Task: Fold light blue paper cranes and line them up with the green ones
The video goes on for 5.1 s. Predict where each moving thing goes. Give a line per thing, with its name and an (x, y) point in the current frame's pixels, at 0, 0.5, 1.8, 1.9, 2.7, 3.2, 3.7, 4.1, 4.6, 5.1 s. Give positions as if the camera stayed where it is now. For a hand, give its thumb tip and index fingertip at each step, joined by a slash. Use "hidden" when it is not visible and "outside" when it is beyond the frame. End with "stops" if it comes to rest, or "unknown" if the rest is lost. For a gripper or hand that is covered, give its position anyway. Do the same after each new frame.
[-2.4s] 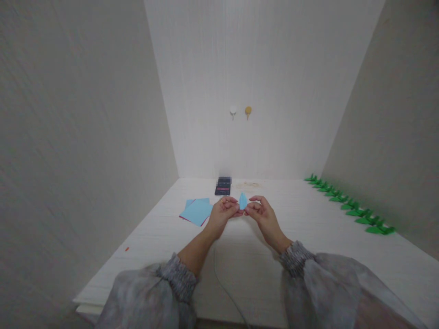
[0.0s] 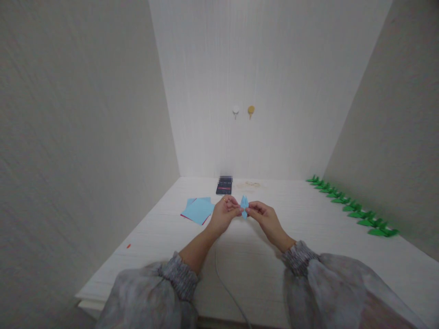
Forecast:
left hand: (244, 209)/(237, 204) (244, 209)/(233, 203) (244, 207)/(247, 206) (244, 207)/(242, 200) (244, 213)/(239, 203) (243, 213)/(241, 210) (243, 214)/(241, 212) (242, 213)/(241, 211) (244, 214)/(238, 207) (245, 213)/(235, 202)

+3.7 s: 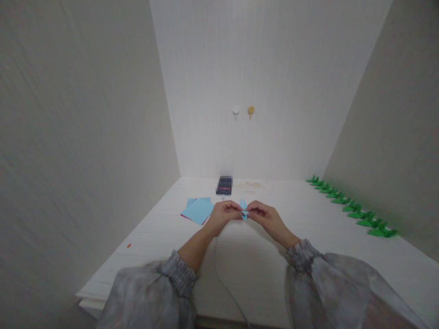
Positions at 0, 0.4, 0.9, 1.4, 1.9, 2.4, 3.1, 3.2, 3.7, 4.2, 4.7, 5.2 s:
left hand: (243, 213)/(242, 211) (243, 212)/(242, 210) (244, 214)/(238, 206) (246, 212)/(235, 201) (244, 211)/(232, 199) (246, 211)/(234, 199) (244, 210)/(234, 197) (243, 209)/(232, 196) (243, 208)/(239, 202) (244, 209)/(242, 204) (243, 209)/(242, 201) (244, 211)/(242, 207)

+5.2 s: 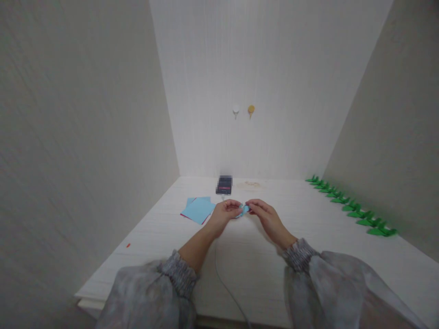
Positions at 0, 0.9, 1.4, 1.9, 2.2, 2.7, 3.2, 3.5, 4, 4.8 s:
left hand: (244, 210)/(242, 206) (246, 213)/(243, 215) (247, 214)/(244, 215) (247, 213)/(247, 213) (245, 209)/(246, 208) (246, 209)/(245, 207) (244, 209)/(243, 206) (244, 211)/(242, 209) stops
right hand: (251, 207)/(248, 206) (250, 210)/(246, 208) (251, 211)/(246, 208) (251, 213)/(245, 212) (251, 215)/(244, 212) (251, 213)/(246, 211) (250, 212)/(247, 212) stops

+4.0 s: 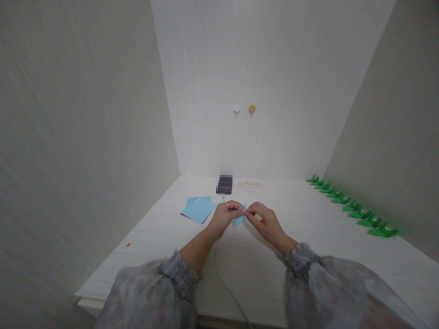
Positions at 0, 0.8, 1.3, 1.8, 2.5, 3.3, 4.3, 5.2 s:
left hand: (245, 210)/(244, 211) (247, 216)/(245, 211) (245, 213)/(243, 210) (246, 213)/(242, 211) (244, 212)/(241, 210) (244, 211)/(242, 209) (247, 228)/(244, 222) (246, 226)/(242, 218)
right hand: (248, 213)/(248, 218) (249, 210)/(249, 215) (247, 211)/(248, 213) (247, 213)/(250, 218) (246, 213)/(248, 218) (247, 213)/(247, 216) (245, 213)/(252, 223) (249, 211)/(256, 222)

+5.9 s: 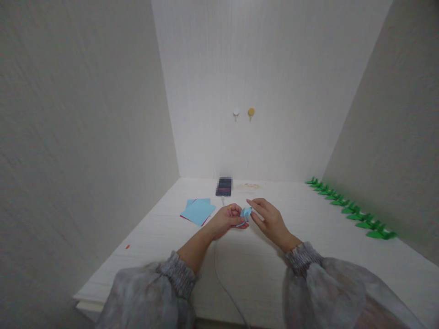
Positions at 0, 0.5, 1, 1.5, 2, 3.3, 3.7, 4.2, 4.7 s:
left hand: (246, 220)/(241, 214) (247, 221)/(248, 216) (246, 220)/(248, 217) (244, 218)/(246, 215) (246, 219)/(248, 217) (239, 206)/(243, 209) (243, 210)/(242, 208) (245, 215)/(244, 214) (245, 222)/(244, 219)
right hand: (254, 213)/(247, 202) (251, 214)/(247, 216) (248, 215)/(244, 221) (251, 212)/(248, 217) (250, 213)/(247, 214) (250, 216)/(244, 213) (252, 216)/(245, 211) (250, 216)/(245, 214) (249, 218)/(249, 230)

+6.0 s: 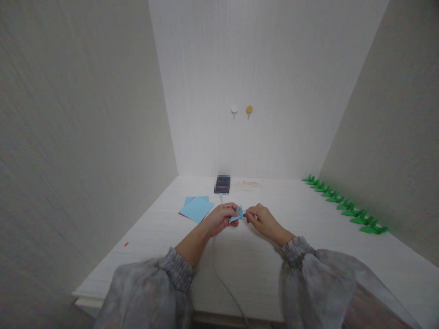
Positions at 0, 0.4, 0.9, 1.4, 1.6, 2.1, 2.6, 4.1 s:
left hand: (239, 215)/(240, 213) (239, 215)/(240, 213) (238, 221)/(240, 213) (240, 213)/(239, 220) (240, 211)/(241, 222) (236, 205)/(238, 215) (236, 202)/(234, 214) (237, 204)/(239, 208)
right hand: (246, 213)/(247, 223) (246, 214)/(246, 224) (247, 209)/(242, 211) (244, 213)/(244, 221) (244, 213)/(245, 222) (243, 210)/(245, 219) stops

